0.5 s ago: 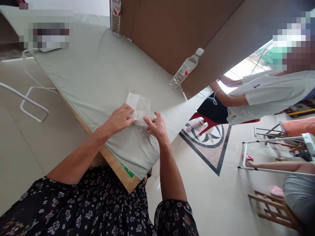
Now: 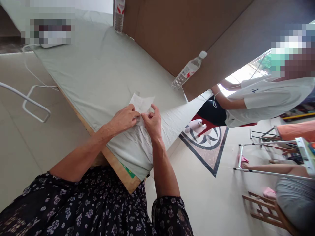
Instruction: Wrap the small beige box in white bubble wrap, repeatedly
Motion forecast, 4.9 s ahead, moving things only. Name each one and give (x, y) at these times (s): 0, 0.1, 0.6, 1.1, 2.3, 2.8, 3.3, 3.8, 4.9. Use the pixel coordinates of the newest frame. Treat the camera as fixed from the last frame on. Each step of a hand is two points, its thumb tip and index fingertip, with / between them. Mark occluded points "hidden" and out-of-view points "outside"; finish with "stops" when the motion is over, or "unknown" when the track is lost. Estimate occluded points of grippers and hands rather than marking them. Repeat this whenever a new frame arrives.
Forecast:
white bubble wrap sheet: (142, 107) (141, 106) (138, 105) (138, 107) (135, 120) (136, 115) (138, 114) (137, 115) (135, 116)
left hand: (134, 118)/(139, 119) (134, 118)/(139, 117) (132, 118)/(135, 104) (134, 117)/(134, 111) (135, 118)/(135, 113) (137, 116)/(137, 111) (138, 117)/(139, 108) (139, 117)/(138, 111) (136, 114)/(133, 103)
right hand: (143, 113)/(150, 104) (141, 111)/(148, 103) (138, 118)/(138, 105) (145, 108)/(146, 104) (134, 125)/(133, 115) (138, 112)/(136, 118) (133, 121)/(137, 111) (134, 120)/(138, 109) (139, 104)/(139, 100)

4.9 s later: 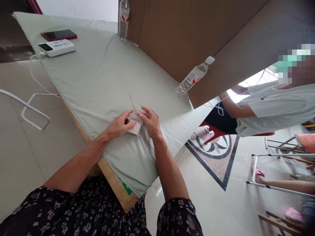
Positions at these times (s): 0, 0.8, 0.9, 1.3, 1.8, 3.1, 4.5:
white bubble wrap sheet: (135, 125) (132, 125) (131, 126) (133, 123) (134, 122) (136, 122) (141, 117)
left hand: (136, 123)/(134, 111) (131, 116)/(131, 108) (131, 115)/(131, 108) (128, 115)/(131, 107) (129, 116)/(130, 108) (131, 121)/(131, 109) (139, 126)/(138, 111)
right hand: (139, 112)/(140, 107) (133, 124)/(130, 123) (131, 130)/(129, 126) (132, 131)/(137, 112) (133, 127)/(131, 121) (139, 123)/(139, 119) (148, 88)/(147, 92)

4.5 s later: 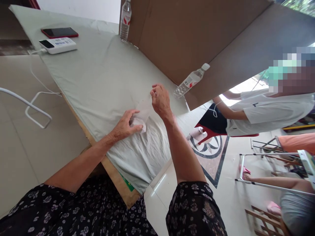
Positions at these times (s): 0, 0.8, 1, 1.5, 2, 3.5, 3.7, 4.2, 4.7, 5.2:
white bubble wrap sheet: (142, 117) (138, 123) (139, 123) (143, 118) (138, 116) (135, 120) stops
small beige box: (139, 125) (143, 129) (143, 129) (143, 129) (143, 129) (143, 129) (143, 129) (143, 129) (170, 125) (138, 124)
left hand: (141, 125)/(139, 111) (132, 112)/(135, 109) (135, 116)/(133, 106) (127, 117)/(128, 117) (116, 110)/(117, 106) (133, 130)/(136, 115) (132, 136)/(132, 115) (128, 132)/(128, 118) (129, 134)/(132, 121) (128, 137)/(131, 116)
right hand: (149, 89)/(148, 93) (150, 111)/(147, 116) (153, 111)/(149, 116) (156, 111)/(152, 115) (160, 112)/(162, 111) (143, 125)/(146, 112) (134, 130)/(137, 118) (143, 134)/(146, 124) (165, 125)/(171, 119) (134, 127)/(136, 118)

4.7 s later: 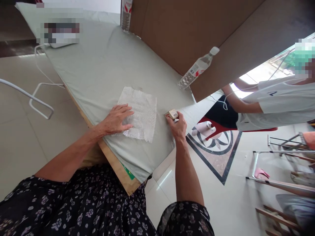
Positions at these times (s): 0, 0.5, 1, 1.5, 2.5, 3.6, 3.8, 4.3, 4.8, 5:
white bubble wrap sheet: (138, 114) (138, 114) (138, 114) (138, 114) (139, 107) (139, 106) (139, 105) (137, 106) (137, 104) (140, 103)
small beige box: (173, 115) (138, 114) (137, 116) (137, 116) (137, 116) hidden hidden hidden hidden hidden
left hand: (131, 126)/(134, 114) (130, 129)/(133, 109) (130, 129)/(134, 109) (120, 139)/(125, 125) (135, 113)/(131, 114) (134, 113)/(131, 113) (126, 111)/(125, 107) (120, 110)/(112, 105) (122, 112)/(118, 113) (125, 111)/(121, 113)
right hand: (168, 118)/(175, 112) (135, 119)/(138, 110) (134, 120)/(135, 112) (138, 141)/(137, 135) (140, 114)/(143, 117) (136, 120)/(132, 119) (134, 120)/(130, 116) stops

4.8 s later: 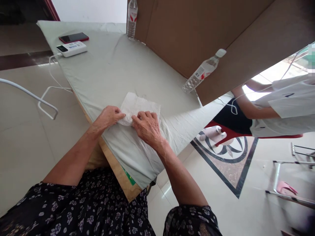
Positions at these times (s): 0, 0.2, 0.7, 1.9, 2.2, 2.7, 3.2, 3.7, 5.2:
white bubble wrap sheet: (139, 108) (142, 107) (147, 109) (146, 110) (147, 110) (143, 109) (144, 112) (144, 110) (141, 119)
left hand: (124, 115)/(121, 117) (127, 115)/(124, 117) (133, 117)/(137, 118) (139, 123)/(142, 122) (140, 123)/(144, 122) (136, 121)/(138, 110) (139, 122)/(140, 110) (140, 123)/(144, 117) (141, 118)/(141, 117)
right hand: (134, 123)/(133, 121) (134, 123)/(133, 121) (136, 128)/(134, 124) (148, 120)/(157, 108) (148, 117)/(157, 106) (142, 125)/(141, 109) (153, 116)/(156, 111) (142, 109)/(144, 110) (141, 118)/(140, 119)

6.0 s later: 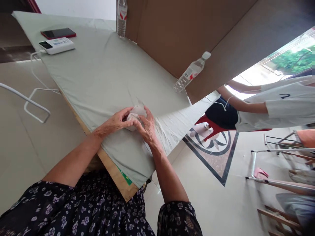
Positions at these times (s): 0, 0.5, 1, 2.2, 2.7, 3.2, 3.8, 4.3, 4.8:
left hand: (135, 121)/(136, 109) (135, 120)/(135, 107) (135, 120)/(136, 108) (133, 119)/(132, 106) (133, 118)/(133, 106) (132, 115)/(133, 107) (131, 115)/(131, 107) (127, 110)/(128, 104) (128, 119)/(129, 105)
right hand: (133, 121)/(133, 117) (133, 121)/(133, 116) (138, 120)/(145, 106) (137, 113)/(138, 108) (132, 111)/(133, 111) (135, 115)/(133, 116) (132, 125)/(129, 120) (147, 121)/(150, 118) (130, 127)/(135, 114)

